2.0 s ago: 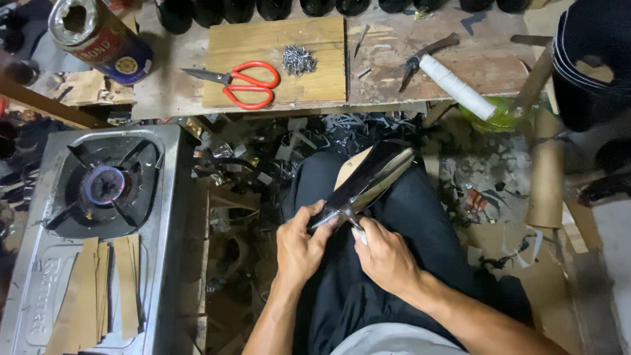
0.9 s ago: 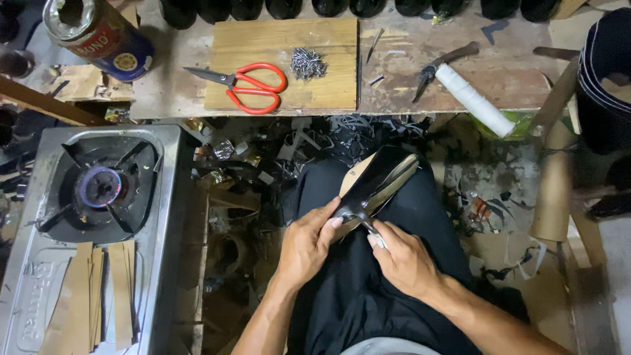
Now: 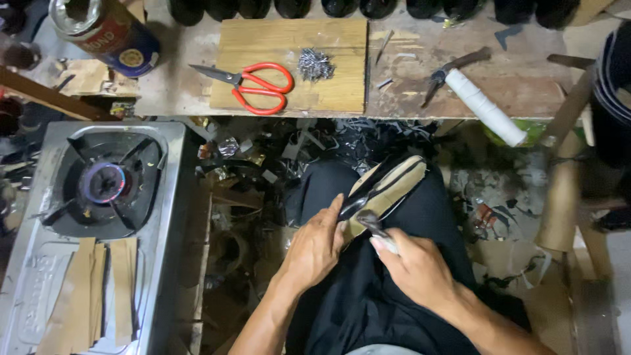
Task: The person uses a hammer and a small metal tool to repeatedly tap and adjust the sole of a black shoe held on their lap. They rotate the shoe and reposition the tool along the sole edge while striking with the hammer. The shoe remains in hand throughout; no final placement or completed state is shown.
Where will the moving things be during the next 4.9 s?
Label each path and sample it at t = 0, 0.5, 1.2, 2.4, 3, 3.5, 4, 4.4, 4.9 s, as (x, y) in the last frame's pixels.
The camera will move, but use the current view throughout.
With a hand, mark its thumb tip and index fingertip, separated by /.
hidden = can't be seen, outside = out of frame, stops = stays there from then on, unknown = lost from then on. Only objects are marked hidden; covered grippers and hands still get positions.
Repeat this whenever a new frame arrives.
black shoe on a wooden last: (378, 197) (379, 207) (364, 211) (379, 238) (411, 251) (432, 250) (427, 244) (447, 251) (439, 247)
metal lasting pliers with white-wrapped handles: (382, 235) (375, 269) (365, 269) (410, 216) (435, 227) (459, 221) (455, 232) (473, 220) (472, 229)
left hand: (342, 226)/(338, 194) (335, 260)/(341, 212) (322, 253)/(327, 210) (381, 215)/(372, 187) (420, 228)/(418, 189) (437, 221)/(427, 188) (429, 209)/(431, 185) (452, 219)/(443, 190) (441, 209)/(440, 189)
right hand: (377, 243)/(384, 243) (377, 281)/(368, 283) (379, 280)/(362, 250) (407, 227)/(399, 227) (455, 241)/(440, 206) (483, 240)/(461, 222) (458, 250)/(450, 207) (499, 238)/(467, 208) (479, 247)/(460, 203)

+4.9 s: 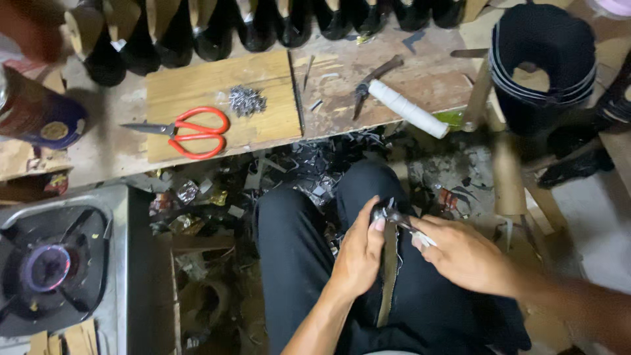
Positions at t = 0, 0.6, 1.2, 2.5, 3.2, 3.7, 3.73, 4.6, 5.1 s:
black shoe on a wooden last: (386, 260) (386, 260) (392, 260) (399, 268) (410, 266) (399, 272) (400, 272) (377, 266) (368, 253)
metal lasting pliers with white-wrapped handles: (414, 233) (406, 236) (410, 238) (419, 243) (432, 256) (423, 248) (423, 246) (412, 270) (418, 311)
left hand: (378, 221)/(375, 199) (376, 219)/(374, 199) (381, 224)/(381, 203) (392, 242)/(389, 211) (403, 264)/(398, 229) (389, 252)/(383, 218) (388, 250)/(384, 215) (355, 223)/(362, 210) (335, 194)/(358, 191)
right hand: (424, 249)/(397, 210) (412, 250)/(397, 208) (418, 252)/(406, 214) (432, 256)/(418, 234) (460, 278)/(457, 276) (428, 271)/(425, 259) (427, 268)/(425, 258) (422, 283)/(414, 266) (402, 114)/(409, 85)

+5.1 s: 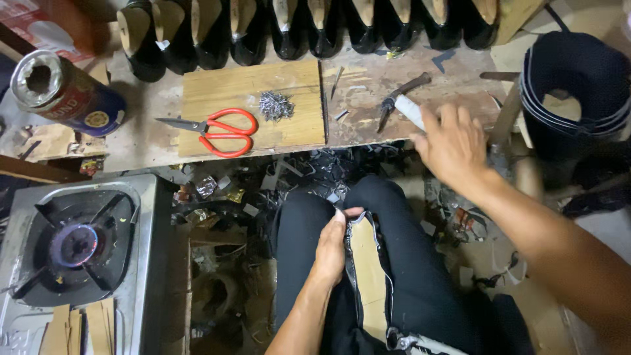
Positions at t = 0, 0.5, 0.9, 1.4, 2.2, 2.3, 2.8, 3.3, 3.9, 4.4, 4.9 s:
black shoe on a wooden last: (368, 274) (364, 261) (364, 266) (361, 271) (363, 271) (363, 269) (359, 273) (358, 272) (357, 272) (366, 279) (371, 289)
hammer with white-wrapped handle: (416, 114) (492, 228) (490, 237) (379, 220) (384, 223) (417, 243) (379, 246) (392, 263) (385, 230) (417, 121) (433, 140)
left hand: (340, 211)/(364, 210) (320, 199)/(361, 201) (322, 206)/(361, 205) (315, 208)/(356, 204) (315, 208)/(358, 202) (316, 207)/(360, 203) (312, 206)/(356, 201) (308, 210)/(353, 202) (310, 211)/(349, 203) (357, 225)/(354, 219) (361, 256)/(355, 223)
right hand: (415, 139)/(425, 111) (430, 218)/(430, 214) (444, 255)/(428, 236) (382, 245)/(386, 224) (384, 250)/(388, 238) (396, 255)/(391, 241) (382, 265)/(382, 240) (384, 271)/(383, 241) (386, 249)/(393, 235) (423, 142)/(428, 119) (426, 353)/(413, 338)

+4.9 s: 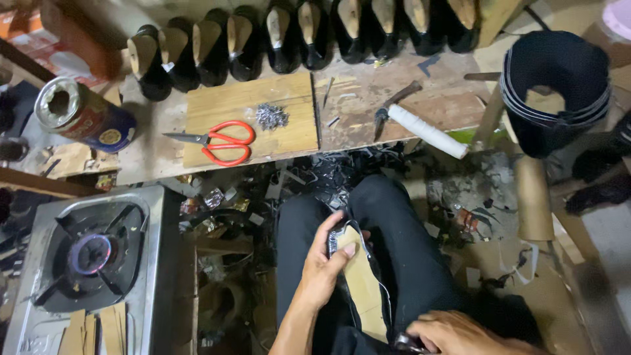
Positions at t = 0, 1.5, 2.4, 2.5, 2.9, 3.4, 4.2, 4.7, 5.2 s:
black shoe on a wooden last: (362, 282) (409, 304) (382, 289) (380, 284) (342, 248) (339, 273) (362, 297) (343, 279) (360, 273)
metal lasting pliers with white-wrapped handles: (414, 344) (461, 307) (425, 289) (424, 284) (370, 238) (358, 273) (383, 290) (373, 275) (382, 261)
left hand: (351, 249)/(344, 217) (414, 310)/(401, 268) (396, 291)/(381, 255) (395, 286)/(375, 253) (324, 246)/(324, 207) (322, 260)/(340, 236) (363, 304)/(354, 258) (322, 280)/(331, 235) (339, 275)/(346, 230)
right hand: (427, 351)/(413, 337) (466, 324)/(457, 324) (431, 304)/(417, 274) (431, 299)/(415, 261) (397, 254)/(371, 214) (372, 287)/(360, 246) (429, 302)/(379, 267) (385, 284)/(362, 246) (426, 277)/(388, 231)

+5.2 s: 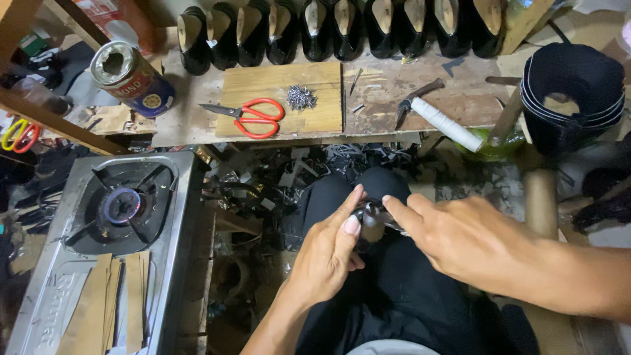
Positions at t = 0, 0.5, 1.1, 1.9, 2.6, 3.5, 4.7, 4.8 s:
black shoe on a wooden last: (371, 225) (354, 230) (359, 242) (364, 249) (362, 232) (358, 222) (361, 241) (366, 240)
metal lasting pliers with white-wrapped handles: (391, 222) (378, 241) (382, 237) (394, 257) (384, 230) (372, 230) (375, 258) (378, 260)
left hand: (353, 221)/(361, 189) (337, 218)/(349, 202) (353, 249)/(351, 210) (353, 256)/(349, 222) (357, 237)/(352, 200) (345, 218)/(349, 198) (349, 242)/(346, 214) (353, 245)/(350, 217)
right hand: (431, 241)/(399, 198) (381, 252)/(370, 217) (420, 253)/(388, 215) (406, 278)/(393, 274) (412, 247)/(374, 208) (381, 239)/(372, 208) (388, 279)/(373, 233) (398, 283)/(380, 240)

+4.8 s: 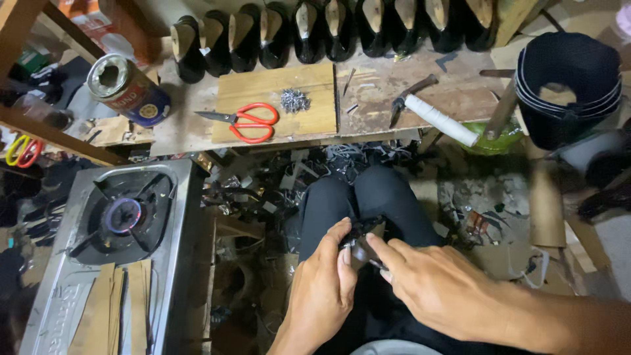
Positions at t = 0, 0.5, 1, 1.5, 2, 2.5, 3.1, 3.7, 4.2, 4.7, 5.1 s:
black shoe on a wooden last: (362, 244) (364, 248) (362, 255) (364, 262) (362, 264) (365, 256) (366, 247) (361, 250) (358, 241) (345, 239) (328, 232)
metal lasting pliers with white-wrapped handles: (377, 263) (382, 274) (383, 288) (388, 301) (391, 313) (388, 298) (377, 288) (388, 289) (375, 285) (379, 256) (352, 266)
left hand: (348, 249)/(345, 220) (353, 256)/(350, 227) (355, 274)/(348, 239) (359, 287)/(351, 248) (350, 287)/(345, 249) (350, 282)/(344, 242) (351, 268)/(347, 235) (351, 281)/(348, 244) (347, 266)/(346, 239) (319, 246)/(319, 220) (292, 229)/(301, 203)
right hand: (398, 286)/(378, 243) (396, 299)/(376, 254) (392, 312)/(378, 270) (398, 325)/(386, 277) (389, 332)/(378, 332) (384, 311)/(371, 301) (385, 301)/(379, 270) (396, 309)/(396, 317) (378, 297)/(383, 295) (366, 266)/(358, 255) (355, 277)/(366, 276)

